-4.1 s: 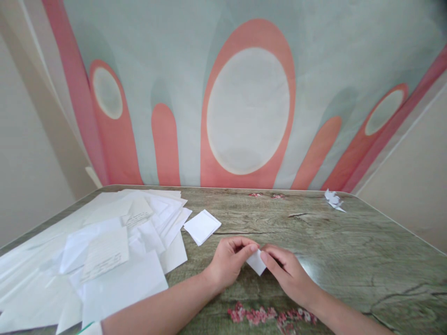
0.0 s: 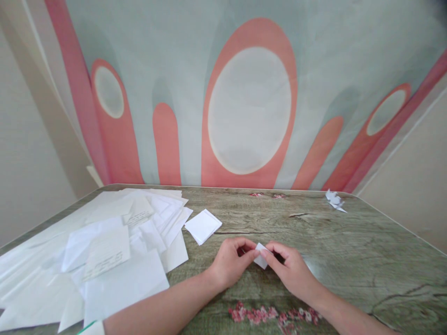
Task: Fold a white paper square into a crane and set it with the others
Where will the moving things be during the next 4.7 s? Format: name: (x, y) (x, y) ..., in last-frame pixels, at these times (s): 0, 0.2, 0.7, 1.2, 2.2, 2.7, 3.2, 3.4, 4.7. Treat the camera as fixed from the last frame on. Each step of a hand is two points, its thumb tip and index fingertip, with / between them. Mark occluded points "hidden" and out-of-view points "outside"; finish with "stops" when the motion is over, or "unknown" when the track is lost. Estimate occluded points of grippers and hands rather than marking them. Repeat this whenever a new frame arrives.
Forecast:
small folded white paper: (261, 256) (260, 258) (260, 257) (256, 249) (260, 254) (257, 251) (262, 244) stops
left hand: (260, 252)/(260, 254) (259, 250)/(260, 253) (257, 250)/(258, 255) (251, 238)/(250, 245) (259, 246)/(263, 247) (256, 242)/(259, 243) (268, 261)/(264, 261) (266, 256)/(260, 265) (265, 254)/(256, 265)
right hand: (263, 252)/(265, 264) (262, 253)/(266, 266) (259, 256)/(268, 269) (257, 259)/(262, 270) (266, 245)/(269, 259) (268, 255)/(259, 247) (265, 248)/(265, 255) (265, 249)/(262, 257) (263, 253)/(260, 257)

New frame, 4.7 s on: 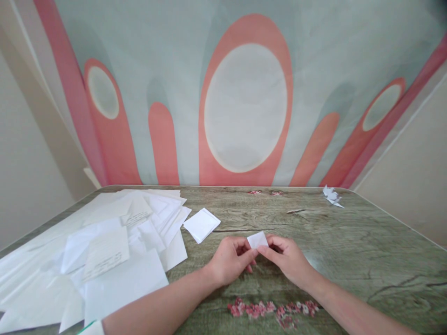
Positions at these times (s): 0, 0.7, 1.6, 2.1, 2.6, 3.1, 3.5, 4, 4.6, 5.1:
small folded white paper: (257, 240) (257, 240) (257, 251) (256, 251) (259, 250) (254, 248) stops
left hand: (262, 250)/(254, 261) (254, 249)/(253, 254) (251, 251)/(256, 252) (250, 251)/(257, 254) (247, 248)/(257, 250) (239, 249)/(255, 243) (256, 261)/(257, 258) (259, 267)/(256, 255) (263, 267)/(257, 247) (261, 265)/(256, 249)
right hand: (260, 250)/(258, 254) (261, 246)/(257, 247) (264, 254)/(256, 252) (265, 258)/(260, 258) (268, 249)/(257, 244) (264, 248)/(257, 245) (263, 250)/(260, 249) (266, 255)/(258, 248) (274, 265)/(259, 249) (275, 279)/(261, 264)

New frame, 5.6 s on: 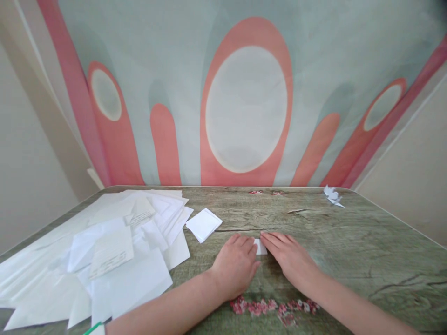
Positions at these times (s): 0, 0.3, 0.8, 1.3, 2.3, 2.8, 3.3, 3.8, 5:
left hand: (261, 263)/(259, 248) (262, 260)/(261, 246) (261, 267)/(253, 242) (258, 266)/(259, 259) (253, 256)/(256, 256) (252, 256)/(255, 258) (256, 256)/(256, 250) (253, 252)/(252, 253) (248, 251)/(251, 254)
right hand: (276, 246)/(260, 238) (274, 250)/(259, 241) (275, 251)/(260, 239) (275, 246)/(261, 240) (268, 248)/(262, 250) (265, 243)/(263, 247) (264, 243)/(262, 247) (263, 256)/(261, 252) (260, 247)/(261, 252)

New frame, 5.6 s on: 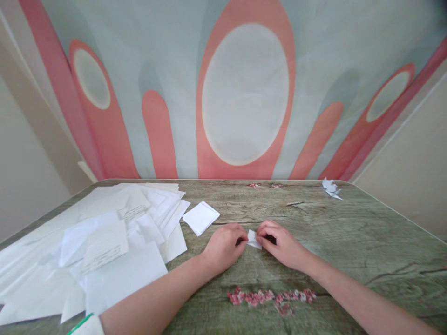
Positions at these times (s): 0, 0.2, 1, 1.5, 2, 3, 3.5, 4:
left hand: (243, 242)/(250, 245) (243, 243)/(250, 246) (247, 241)/(249, 244) (246, 241)/(248, 243) (250, 252)/(251, 249) (252, 258)/(251, 245) (253, 253)/(250, 249) (250, 248)/(250, 247)
right hand: (259, 238)/(260, 245) (259, 238)/(260, 244) (260, 241)/(259, 246) (261, 246)/(258, 246) (260, 244)/(259, 246) (260, 245)/(249, 238) (259, 246)/(259, 236) (259, 244)/(258, 240)

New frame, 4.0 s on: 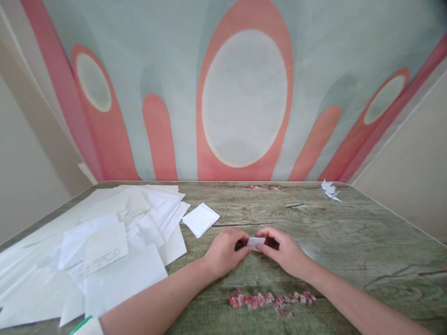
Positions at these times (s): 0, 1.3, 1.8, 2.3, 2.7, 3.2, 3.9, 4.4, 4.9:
left hand: (250, 250)/(250, 249) (248, 233)/(247, 242) (248, 232)/(247, 241) (248, 233)/(247, 240) (248, 233)/(247, 241) (249, 235)/(248, 242) (251, 249)/(251, 248) (248, 250)/(250, 251) (248, 251)/(249, 252)
right hand: (259, 246)/(257, 242) (265, 237)/(259, 238) (265, 243)/(258, 231) (265, 245)/(256, 233) (265, 246)/(256, 234) (266, 246)/(257, 233) (261, 247)/(256, 250) (260, 245)/(257, 251) (261, 246)/(261, 252)

